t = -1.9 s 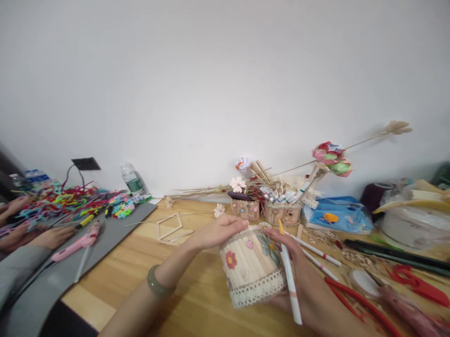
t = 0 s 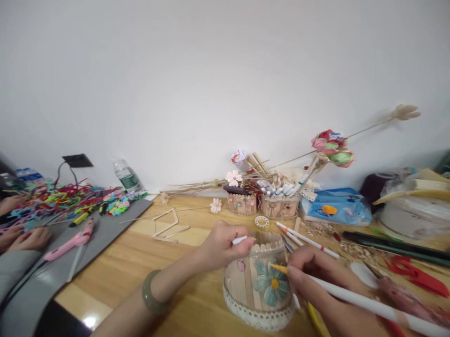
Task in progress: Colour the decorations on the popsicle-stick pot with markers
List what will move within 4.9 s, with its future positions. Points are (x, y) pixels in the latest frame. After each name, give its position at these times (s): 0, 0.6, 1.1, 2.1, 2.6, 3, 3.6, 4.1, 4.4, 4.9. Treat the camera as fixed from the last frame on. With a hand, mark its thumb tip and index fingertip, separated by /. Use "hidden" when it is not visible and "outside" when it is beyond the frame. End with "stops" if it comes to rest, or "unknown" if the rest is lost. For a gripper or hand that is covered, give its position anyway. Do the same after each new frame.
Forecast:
white marker with yellow-orange tip: (352, 298) (337, 299) (334, 298) (343, 303) (353, 298) (369, 302) (361, 302) (363, 302) (365, 301) (367, 301)
right hand: (285, 265)/(295, 284) (281, 259)/(303, 285) (279, 262)/(300, 289) (277, 267)/(307, 294) (282, 259)/(312, 287) (280, 258)/(300, 277) (276, 259)/(295, 277) (280, 256)/(302, 277) (280, 257)/(301, 277) (279, 261)/(299, 280)

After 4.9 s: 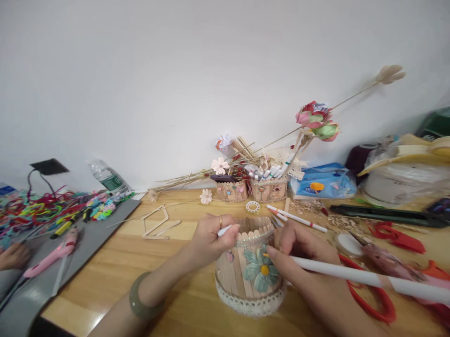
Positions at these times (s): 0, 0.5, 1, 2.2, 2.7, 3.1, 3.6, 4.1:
popsicle-stick pot with lace trim: (251, 267) (251, 267) (251, 267) (249, 266) (246, 264) (244, 262) (229, 283) (229, 285)
white marker with yellow-orange tip: (355, 275) (357, 274) (358, 275) (345, 270) (328, 279) (316, 221) (294, 222) (295, 238)
left hand: (239, 226)/(224, 245) (239, 226)/(224, 245) (239, 225)/(224, 244) (240, 225)/(223, 244) (240, 225)/(224, 242) (237, 220)/(221, 236) stops
right hand: (266, 246)/(287, 262) (270, 247)/(293, 264) (269, 246)/(291, 263) (265, 246)/(289, 262) (266, 249)/(288, 275) (261, 224)/(270, 223) (237, 231)/(266, 253) (236, 242)/(262, 264)

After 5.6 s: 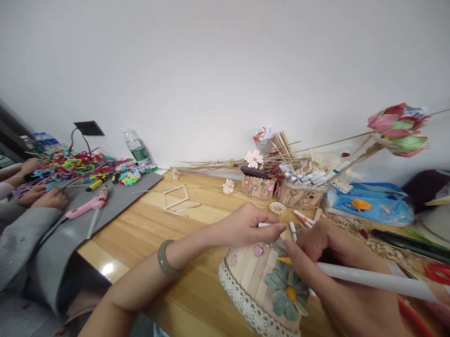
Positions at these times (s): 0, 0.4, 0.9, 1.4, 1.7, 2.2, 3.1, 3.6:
white marker with yellow-orange tip: (364, 278) (357, 277) (356, 281) (360, 278) (363, 273) (366, 272) (376, 278) (379, 278)
right hand: (287, 240)/(316, 273) (288, 240)/(314, 272) (288, 246)/(316, 278) (286, 245)/(316, 274) (287, 236)/(314, 266) (292, 238)/(319, 269) (294, 241)/(324, 271) (295, 241)/(325, 272)

